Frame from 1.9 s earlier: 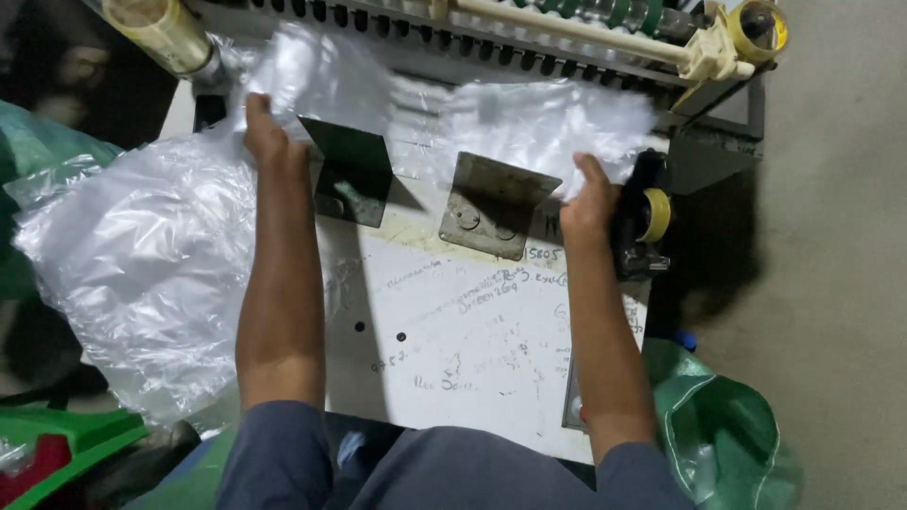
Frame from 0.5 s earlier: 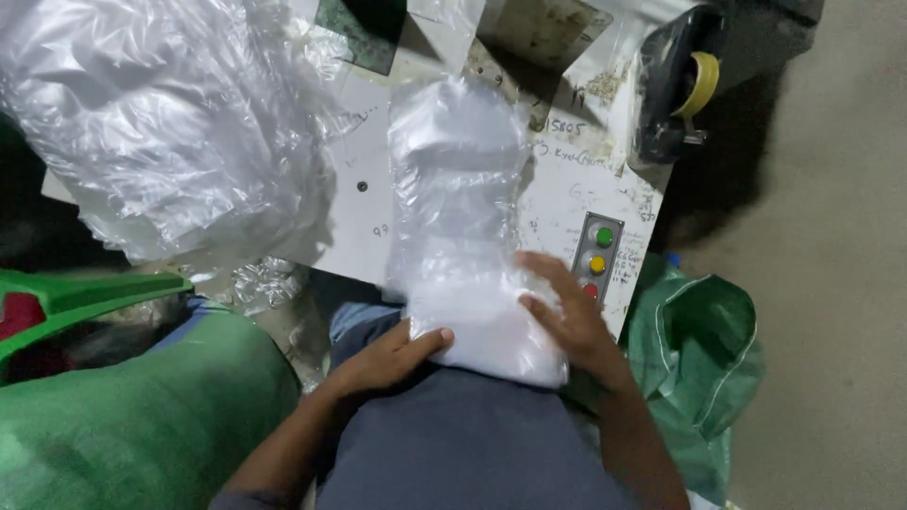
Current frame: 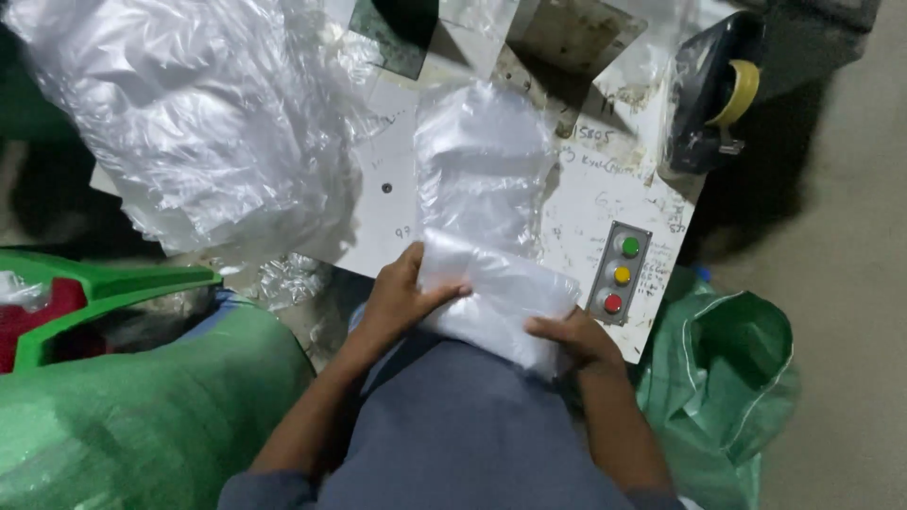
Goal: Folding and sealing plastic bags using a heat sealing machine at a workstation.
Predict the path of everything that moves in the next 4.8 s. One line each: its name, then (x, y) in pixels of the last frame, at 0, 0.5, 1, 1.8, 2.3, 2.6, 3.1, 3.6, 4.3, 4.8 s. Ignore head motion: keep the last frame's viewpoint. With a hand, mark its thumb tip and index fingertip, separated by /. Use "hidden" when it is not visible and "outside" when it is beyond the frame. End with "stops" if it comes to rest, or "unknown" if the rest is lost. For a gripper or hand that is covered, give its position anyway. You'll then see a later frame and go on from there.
stack of clear plastic bags: (496, 302) (472, 220) (557, 229) (564, 229) (530, 233) (489, 293) (500, 238) (504, 271) stops
stack of clear plastic bags: (482, 167) (482, 167) (482, 167) (482, 167) (482, 167) (482, 167) (482, 167) (482, 167) (502, 292) (489, 333)
single clear plastic bag: hidden hidden hidden (197, 89) (452, 230) (486, 245) (479, 203) (504, 271) stops
left hand: (465, 285)/(439, 256) (471, 213)/(471, 224) (389, 358)/(422, 327) (199, 107)/(208, 119) (433, 191)/(445, 210) (487, 216)/(481, 223) (571, 287)/(572, 268) (449, 170)/(410, 164) (465, 330)/(468, 325) (448, 349)/(442, 271)
right hand: (548, 313)/(539, 300) (538, 271)/(518, 224) (540, 245)/(534, 231) (534, 245)/(561, 226) (508, 246)/(528, 229) (498, 287)/(488, 249) (539, 300)/(530, 317) (571, 215)/(597, 193) (552, 327)/(547, 298) (505, 319)/(478, 309)

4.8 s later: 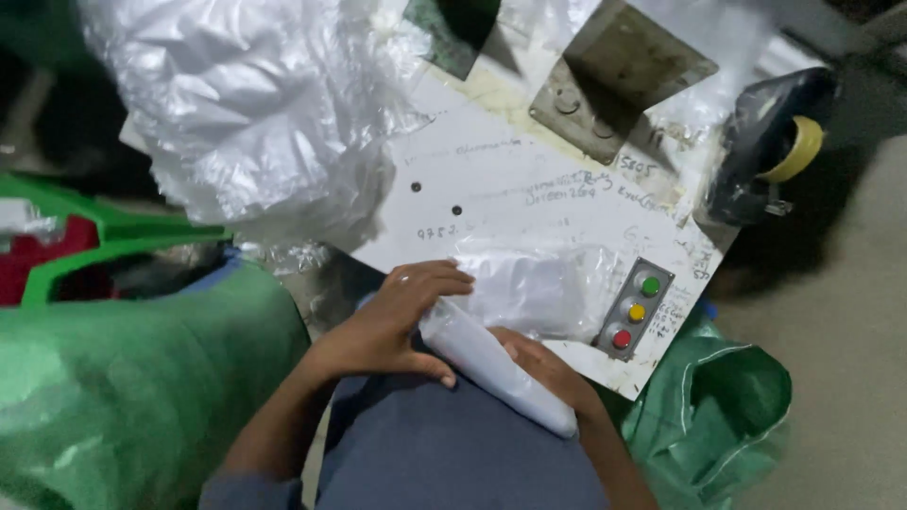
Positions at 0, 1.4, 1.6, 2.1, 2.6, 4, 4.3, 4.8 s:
stack of clear plastic bags: (527, 290) (507, 274) (508, 256) (524, 245) (511, 271) (495, 284) (549, 286) (499, 259)
stack of clear plastic bags: (499, 368) (568, 221) (514, 250) (523, 241) (510, 265) hidden hidden hidden
single clear plastic bag: (541, 290) (507, 274) (505, 259) (520, 248) (504, 289) (469, 256) (504, 266) (497, 252)
left hand: (457, 379)/(464, 300) (491, 268)/(484, 252) (503, 255)/(505, 217) (506, 263)/(508, 215) (466, 282)/(475, 258) (465, 238)/(470, 239) (479, 221)/(480, 232) (560, 304)/(541, 296)
right hand: (514, 350)/(487, 332) (545, 264)/(567, 233) (516, 263)/(545, 223) (547, 232)/(576, 216) (516, 303)/(533, 283) (531, 290)/(546, 274) (545, 328)/(545, 313) (549, 289)/(548, 290)

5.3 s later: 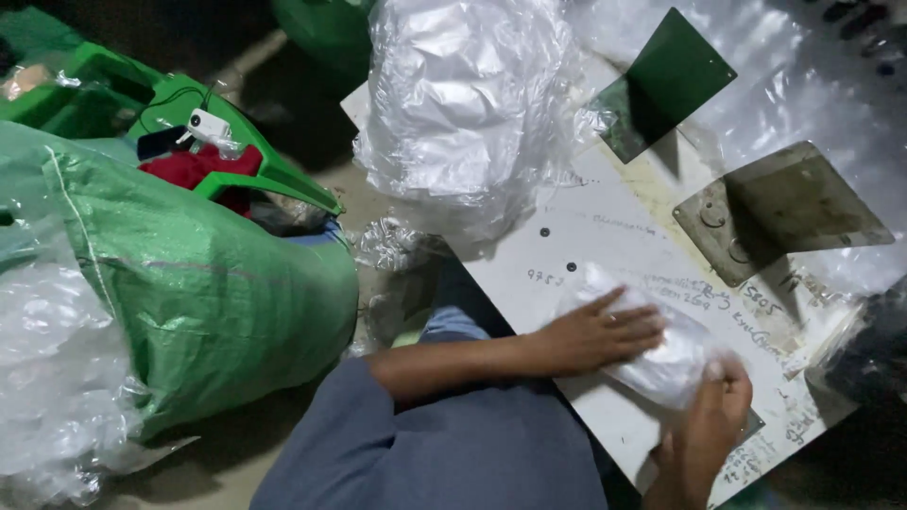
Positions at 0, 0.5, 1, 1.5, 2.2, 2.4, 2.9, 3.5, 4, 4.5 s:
stack of clear plastic bags: (659, 351) (609, 341) (579, 357) (576, 366) (625, 355) (680, 332) (662, 332) (672, 411) (628, 399) outside
single clear plastic bag: (659, 351) (609, 341) (579, 357) (576, 366) (625, 355) (680, 332) (662, 332) (672, 411) (628, 399) outside
piece of clear tape: hidden hidden hidden hidden hidden hidden (872, 417) (698, 396) hidden hidden
left hand: (635, 367)/(668, 350) (622, 320)/(656, 291) (612, 317)/(603, 310) (605, 329)/(619, 309) (646, 337)/(632, 319) (651, 356)/(642, 349) (648, 377)/(639, 373) (686, 387)/(671, 373) (638, 365)/(650, 349) (671, 368)/(676, 358)
right hand: (695, 359)/(702, 355) (596, 351)/(635, 334) (604, 344)/(659, 312) (610, 341)/(636, 321) (725, 355)/(741, 335) outside (861, 425)/(840, 443) (703, 400)/(685, 427) (635, 390)/(661, 387) outside

